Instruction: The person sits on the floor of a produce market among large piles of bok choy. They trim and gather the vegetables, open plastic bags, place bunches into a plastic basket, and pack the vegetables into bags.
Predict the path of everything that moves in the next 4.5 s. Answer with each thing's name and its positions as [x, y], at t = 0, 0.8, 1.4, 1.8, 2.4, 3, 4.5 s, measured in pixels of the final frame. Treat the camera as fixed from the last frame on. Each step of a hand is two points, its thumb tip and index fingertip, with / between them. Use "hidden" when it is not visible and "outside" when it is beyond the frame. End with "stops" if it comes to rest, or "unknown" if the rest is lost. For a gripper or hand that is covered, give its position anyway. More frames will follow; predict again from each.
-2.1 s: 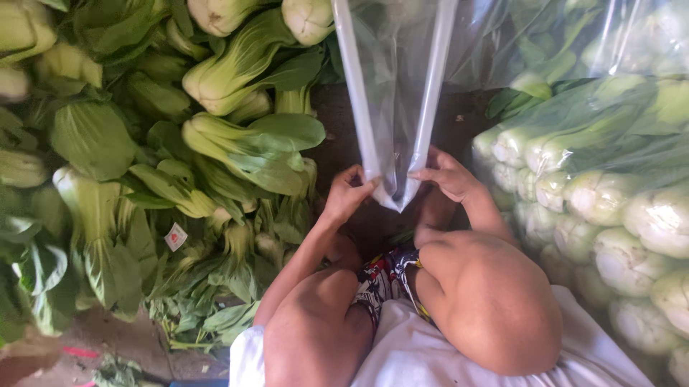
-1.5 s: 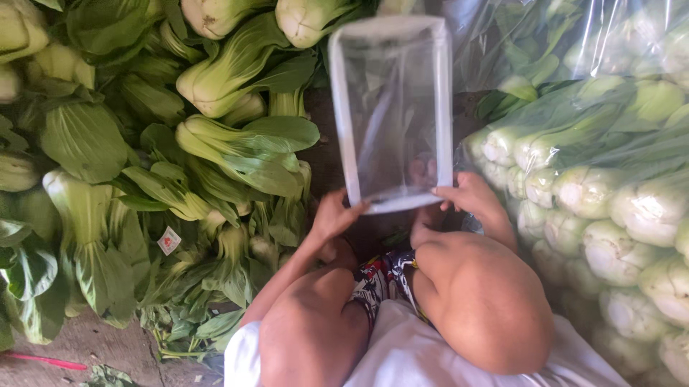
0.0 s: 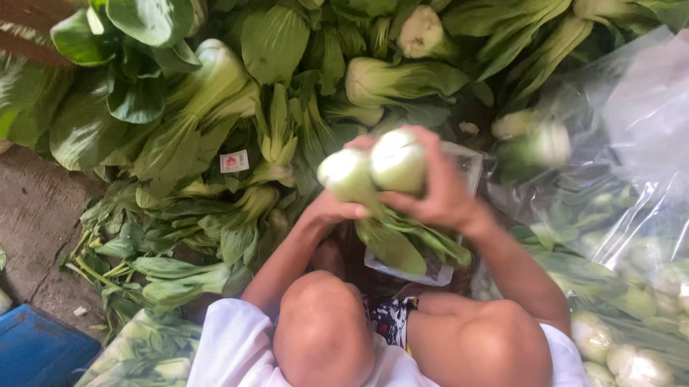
pair of bok choy heads: [388, 193] [338, 191] [381, 185] [400, 215] [398, 199] [403, 187] [400, 208]
bok choy head: [398, 82] [375, 81] [493, 210] [465, 236] [454, 210] [458, 198] [452, 217]
left hand: [359, 211]/[367, 141] [296, 188]/[324, 152] [365, 168]/[388, 155] [410, 186]/[416, 189] [409, 181]/[412, 164] [407, 151]/[393, 144] [407, 173]/[392, 156]
right hand: [392, 195]/[415, 125] [379, 107]/[366, 52] [517, 186]/[487, 147] [479, 196]/[451, 189] [452, 182]/[446, 165] [453, 161]/[471, 148] [445, 185]/[457, 160]

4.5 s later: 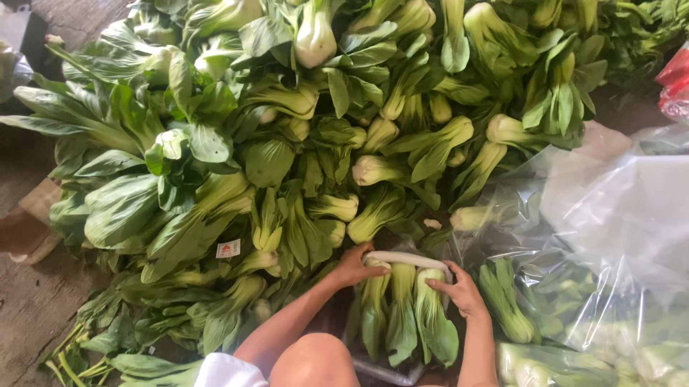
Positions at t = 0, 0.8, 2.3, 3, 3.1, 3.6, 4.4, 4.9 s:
clear plastic bag with rolled rim: [401, 314] [418, 303] [408, 293] [386, 278] stops
pair of bok choy heads: [388, 306] [398, 308] [405, 312] [403, 306] stops
bok choy head: [434, 312] [440, 284] [409, 261] [404, 263] stops
bok choy head: [375, 215] [375, 215] [375, 215] [373, 221] [374, 220] [426, 203] [463, 296] [493, 296]
bok choy head: [325, 283] [325, 283] [325, 283] [333, 275] [335, 275] [302, 270] [427, 268] [463, 260]
left hand: [388, 270]/[376, 255] [383, 279]/[365, 260] [358, 313]/[350, 303] [339, 289]/[332, 258] [341, 287]/[334, 257] [316, 275]/[307, 240] [401, 216]/[391, 188] [366, 197]/[363, 149]
right hand: [424, 280]/[433, 258] [409, 259]/[420, 228] [383, 247]/[381, 224] [362, 250]/[364, 212] [361, 251]/[363, 210] [440, 213]/[434, 174] [453, 270]/[451, 236] [493, 293]/[500, 234]

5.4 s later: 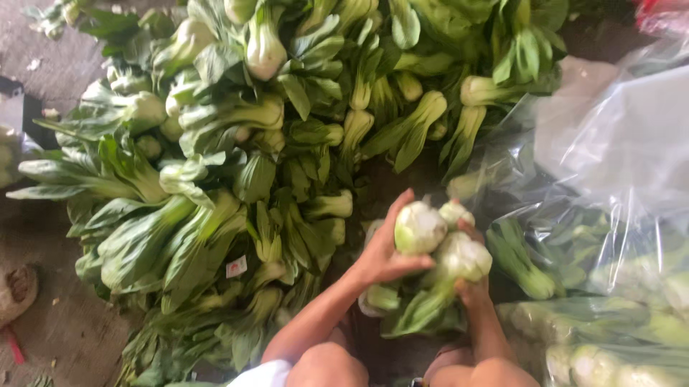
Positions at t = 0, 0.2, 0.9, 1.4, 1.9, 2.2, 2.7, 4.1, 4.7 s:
clear plastic bag with rolled rim: [393, 282] [393, 282] [393, 282] [393, 282] [413, 285] [402, 288] [404, 295] [406, 291] [404, 302]
bok choy head: [452, 274] [450, 280] [420, 290] [283, 285] [348, 306] [415, 331] [438, 321] [437, 275] [437, 275]
bok choy head: [452, 224] [446, 229] [407, 245] [293, 255] [347, 270] [433, 305] [448, 298] stops
bok choy head: [420, 236] [414, 243] [381, 265] [266, 277] [311, 288] [394, 320] [411, 322] [439, 319] [439, 319]
left hand: [425, 264]/[402, 190] [421, 277]/[412, 207] [406, 321]/[423, 254] [292, 311]/[292, 283] [330, 336]/[314, 271] [395, 346]/[410, 292] [414, 323]/[432, 293] [376, 228]/[368, 215] [377, 256]/[384, 243]
right hand: [468, 283]/[465, 219] [461, 284]/[459, 222] [423, 306]/[432, 222] [392, 339]/[403, 276] [401, 320]/[410, 284] [446, 338]/[453, 342] [459, 320]/[454, 319] [460, 274]/[463, 264] [442, 285]/[453, 269]

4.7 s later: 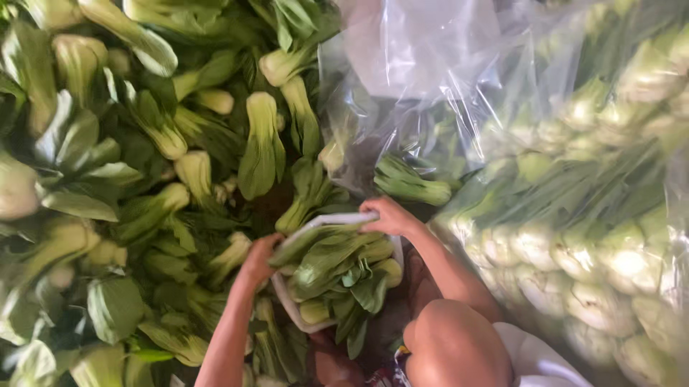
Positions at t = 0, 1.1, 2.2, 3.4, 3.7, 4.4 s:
clear plastic bag with rolled rim: [336, 269] [332, 238] [350, 254] stops
bok choy head: [415, 181] [415, 181] [412, 176] [245, 237] [282, 213] [309, 287]
bok choy head: hidden hidden hidden [248, 279] [308, 241] [328, 310]
left hand: [294, 248]/[294, 232] [286, 264]/[262, 256] [279, 268]/[273, 257] [298, 269]/[259, 216] [261, 270]/[265, 219] [321, 320]/[320, 318]
right hand: [357, 231]/[358, 212] [388, 238]/[385, 214] [433, 198]/[439, 163] [295, 241]/[281, 184] [332, 252]/[325, 195] [348, 325]/[303, 280]

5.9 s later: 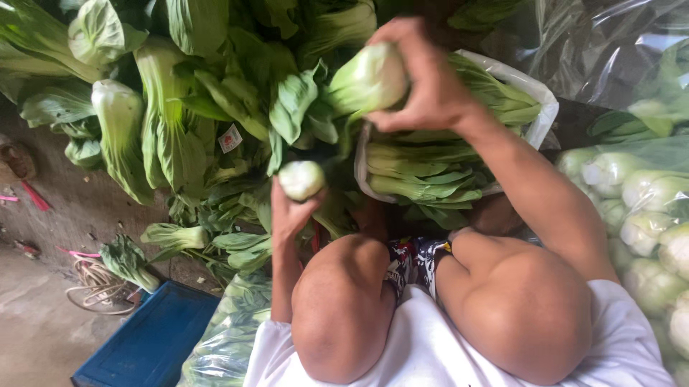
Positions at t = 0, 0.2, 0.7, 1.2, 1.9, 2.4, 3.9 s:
clear plastic bag with rolled rim: [458, 129] [458, 129] [458, 129] [442, 150] [464, 145] [457, 131] [432, 124]
bok choy head: [305, 185] [279, 190] [385, 146] [433, 121] [439, 154] [450, 137] [459, 143]
bok choy head: [350, 88] [450, 48] [421, 66] [466, 61] [451, 122] [450, 103] [441, 114]
left hand: [326, 189]/[296, 161] [307, 213]/[265, 144] [383, 173]/[387, 41] [403, 83]/[392, 77] [390, 81]/[382, 86] [393, 73]/[402, 66] [465, 53]/[489, 27]
right hand: [375, 113]/[382, 40] [525, 60]/outside [416, 178]/[476, 27] [455, 148]/[490, 17] [416, 165]/[409, 88] [428, 150]/[424, 96] [496, 156]/[511, 131]

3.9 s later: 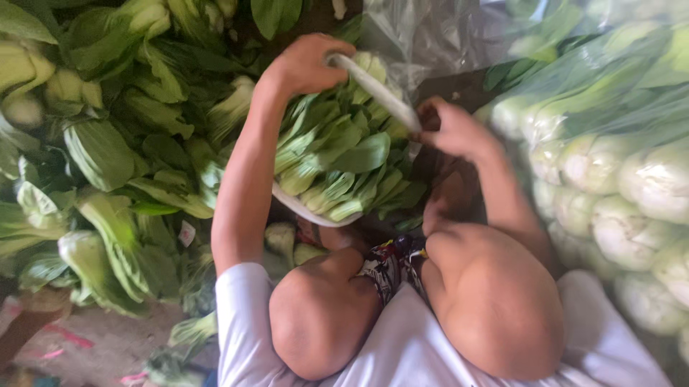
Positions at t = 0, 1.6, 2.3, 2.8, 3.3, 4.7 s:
clear plastic bag with rolled rim: [344, 140] [325, 136] [325, 136] [341, 131] [355, 133] [330, 143]
bok choy head: hidden outside [353, 40] [370, 119] [388, 103] [379, 119]
bok choy head: hidden outside [404, 103] [393, 146] [416, 141] [402, 153]
left hand: [338, 75]/[346, 47] [286, 17]/outside [411, 161]/[305, 2] [403, 160]/[354, 90] [420, 168]/[399, 97] unknown
right hand: [414, 139]/[418, 113] outside [431, 102]/[430, 20] [421, 105]/[423, 102] [432, 114]/[438, 120] outside

